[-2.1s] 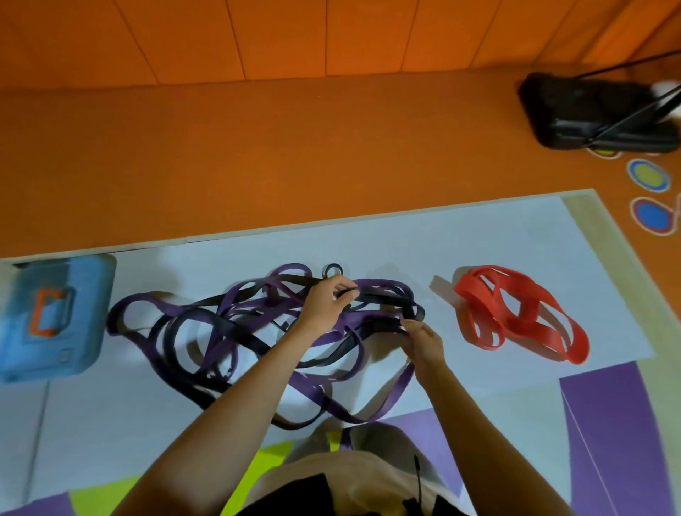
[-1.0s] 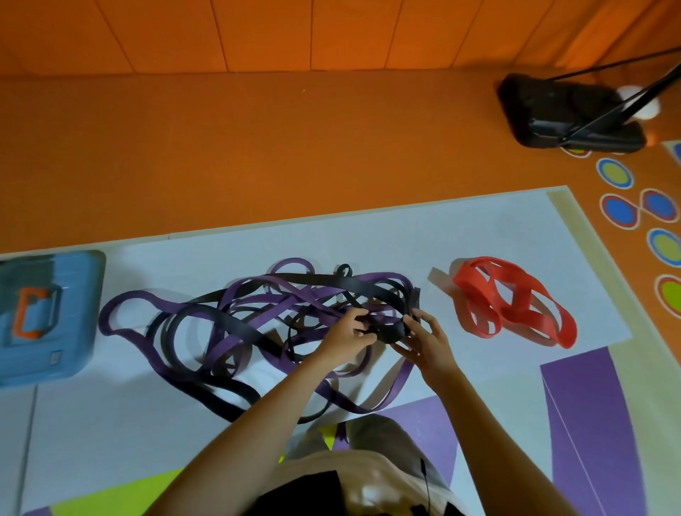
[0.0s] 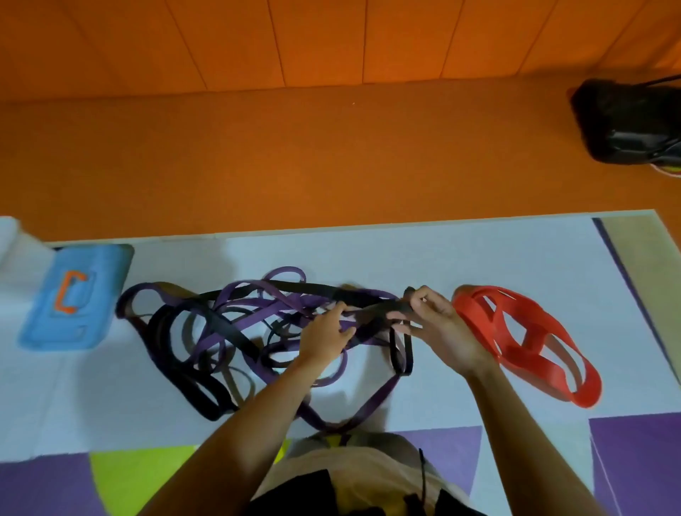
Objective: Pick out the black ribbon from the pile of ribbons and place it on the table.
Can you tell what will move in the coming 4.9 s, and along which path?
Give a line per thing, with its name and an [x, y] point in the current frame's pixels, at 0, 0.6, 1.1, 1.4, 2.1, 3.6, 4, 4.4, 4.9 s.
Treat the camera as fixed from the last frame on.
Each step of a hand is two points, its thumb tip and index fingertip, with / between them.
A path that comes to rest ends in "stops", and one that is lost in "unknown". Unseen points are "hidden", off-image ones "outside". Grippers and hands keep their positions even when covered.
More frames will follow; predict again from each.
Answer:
black ribbon: [271, 335] [296, 332] [295, 329] [303, 322] [297, 330] [276, 328] [281, 323] [280, 327] [292, 331]
purple ribbon: [266, 321] [266, 321] [266, 321] [266, 321] [266, 321] [251, 336] [250, 334] [249, 326] [260, 325]
left hand: [353, 324]/[348, 308] [342, 289]/[339, 281] [313, 275]/[307, 257] [298, 245]/[302, 228] [321, 317]/[311, 330] [200, 305]/[203, 304] [239, 319]/[226, 293] [310, 335]/[311, 309] [317, 335]/[312, 327]
right hand: [408, 299]/[411, 311] [417, 289]/[417, 277] [398, 309]/[403, 303] [398, 309]/[397, 323] [394, 303]/[397, 305] [406, 349]/[415, 334] [420, 348]/[427, 339] [419, 337]/[429, 337] [424, 327]/[427, 324]

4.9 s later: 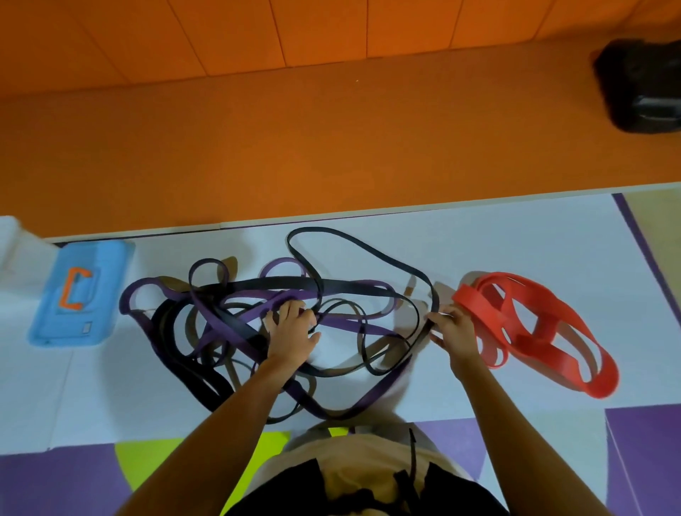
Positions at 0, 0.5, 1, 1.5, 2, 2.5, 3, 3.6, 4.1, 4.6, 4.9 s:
black ribbon: [293, 325] [299, 324] [296, 328] [290, 330] [283, 331] [265, 331] [281, 332] [282, 338] [275, 327] [270, 332] [263, 337]
purple ribbon: [261, 319] [268, 321] [268, 326] [267, 328] [261, 330] [239, 323] [242, 304] [263, 309] [270, 312] [257, 309] [250, 309]
left hand: [319, 328]/[314, 319] [323, 338]/[323, 317] [302, 316]/[300, 309] [250, 324]/[249, 308] [255, 363]/[262, 323] [336, 338]/[341, 303] [267, 254]/[275, 250] [322, 240]/[328, 219] [236, 325]/[242, 311] [210, 356]/[185, 349] [164, 360]/[157, 365]
right hand: [428, 318]/[432, 315] [443, 335]/[433, 331] [430, 333]/[441, 328] [404, 336]/[405, 313] [397, 332]/[395, 327] [338, 327]/[337, 325] [374, 346]/[375, 344] [315, 277]/[325, 238] [359, 283]/[357, 277] [351, 320]/[343, 299] [318, 322]/[313, 294]

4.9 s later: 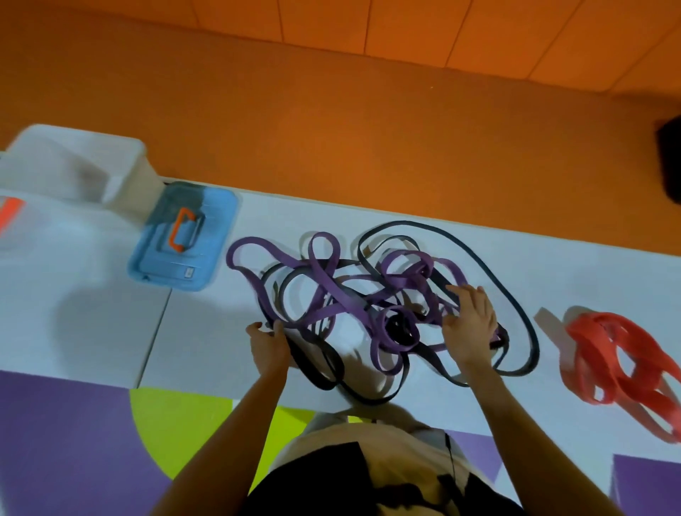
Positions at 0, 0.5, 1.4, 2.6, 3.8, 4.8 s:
black ribbon: [388, 325] [370, 320] [365, 307] [355, 307] [362, 296] [362, 286]
purple ribbon: [367, 293] [373, 298] [380, 295] [383, 299] [375, 301] [376, 290]
left hand: [276, 324]/[262, 327] [237, 315]/[226, 315] [202, 269]/[207, 263] [232, 267]/[234, 252] [256, 192]/[261, 158] [263, 193]/[270, 161]
right hand: [453, 323]/[450, 294] [302, 330]/[289, 305] [339, 326]/[349, 331] [280, 325]/[274, 287] [378, 325]/[375, 312] [351, 299]/[337, 271]

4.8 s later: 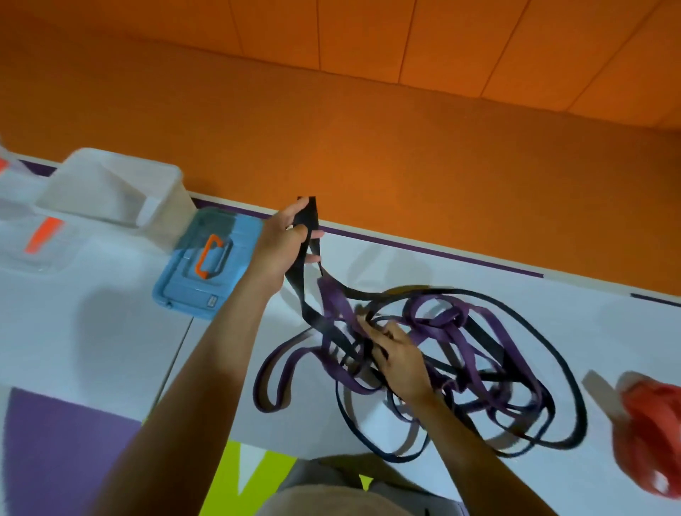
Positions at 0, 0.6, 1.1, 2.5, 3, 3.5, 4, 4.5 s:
black ribbon: [394, 340] [411, 343] [422, 324] [465, 339] [479, 332] [498, 328] [509, 313] [575, 337]
purple ribbon: [410, 346] [402, 368] [402, 368] [432, 347] [434, 344] [437, 352] [423, 345] [406, 351]
left hand: [296, 234]/[305, 200] [357, 257]/[419, 240] [399, 227]/[419, 167] [507, 250]/[504, 275] [539, 242]/[541, 260] [577, 250]/[574, 261] [609, 230]/[604, 251] [641, 251]/[611, 264]
right hand: [378, 346]/[365, 315] [395, 288]/[429, 260] [503, 286]/[508, 275] [538, 343]/[530, 339] [547, 362]/[537, 345] [512, 372]/[506, 385] [497, 362]/[491, 351] [551, 363]/[568, 339]

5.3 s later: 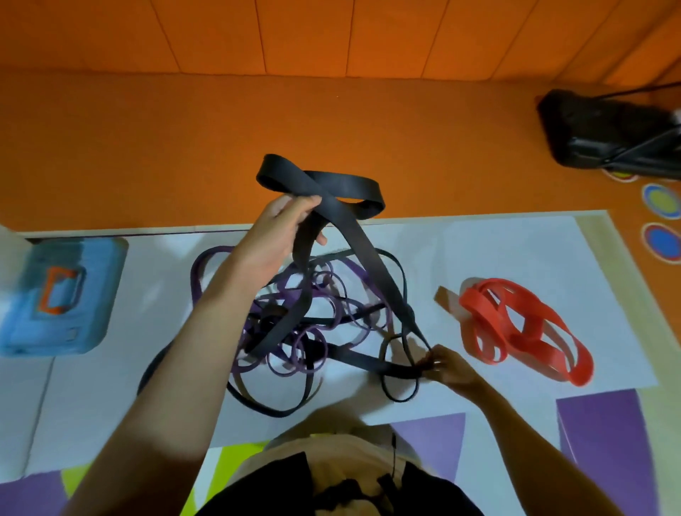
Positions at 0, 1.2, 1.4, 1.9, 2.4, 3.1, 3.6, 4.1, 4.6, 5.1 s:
black ribbon: [325, 282] [288, 297] [280, 300] [285, 300] [317, 300] [322, 301] [319, 298] [313, 307] [262, 309] [228, 318]
purple ribbon: [298, 314] [298, 314] [298, 314] [298, 314] [298, 314] [271, 321] [275, 316] [269, 322] [257, 320] [257, 320]
left hand: [319, 196]/[330, 205] [238, 226]/[244, 231] [219, 230]/[225, 236] [249, 273]/[218, 217] [302, 340]/[286, 293] [346, 354]/[346, 335] [281, 347]/[303, 319] [264, 337]/[260, 317] [134, 244]/[128, 241] [7, 279]/[11, 280]
right hand: [429, 382]/[430, 370] [390, 333]/[384, 330] [377, 327]/[375, 322] [369, 302]/[368, 293] [379, 303]/[379, 290] [382, 305]/[379, 289] [397, 307]/[394, 297] [392, 332]/[396, 315] [395, 307]/[393, 308] [424, 286]/[422, 285]

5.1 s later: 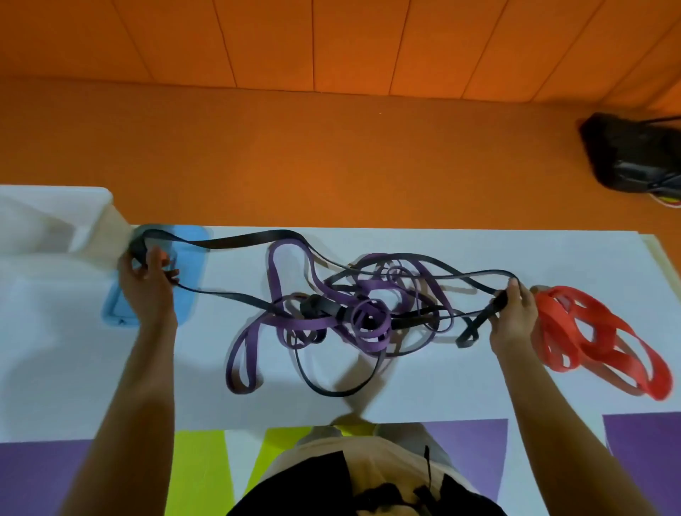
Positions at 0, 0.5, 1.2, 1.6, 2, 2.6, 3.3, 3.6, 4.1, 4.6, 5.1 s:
black ribbon: [330, 298] [345, 300] [347, 297] [340, 298] [349, 299] [366, 300] [365, 301] [354, 314] [334, 312] [323, 319] [319, 318]
left hand: [153, 246]/[151, 248] [260, 311]/[275, 283] [199, 281]/[196, 277] [277, 307]/[276, 266] [350, 332]/[353, 303] [351, 303]/[350, 312] [350, 320]/[321, 343] [368, 359]/[358, 350] [293, 328]/[304, 322] [256, 356]/[261, 355] [338, 379]/[338, 361]
right hand: [511, 282]/[506, 282] [493, 289]/[495, 287] [504, 298]/[505, 295] [492, 297]/[497, 294] [483, 307]/[489, 300] [486, 296]/[489, 289] [489, 285]/[497, 278] [474, 300]/[482, 291] [440, 322]/[452, 312] [446, 317]/[458, 308] [435, 319]/[430, 303]

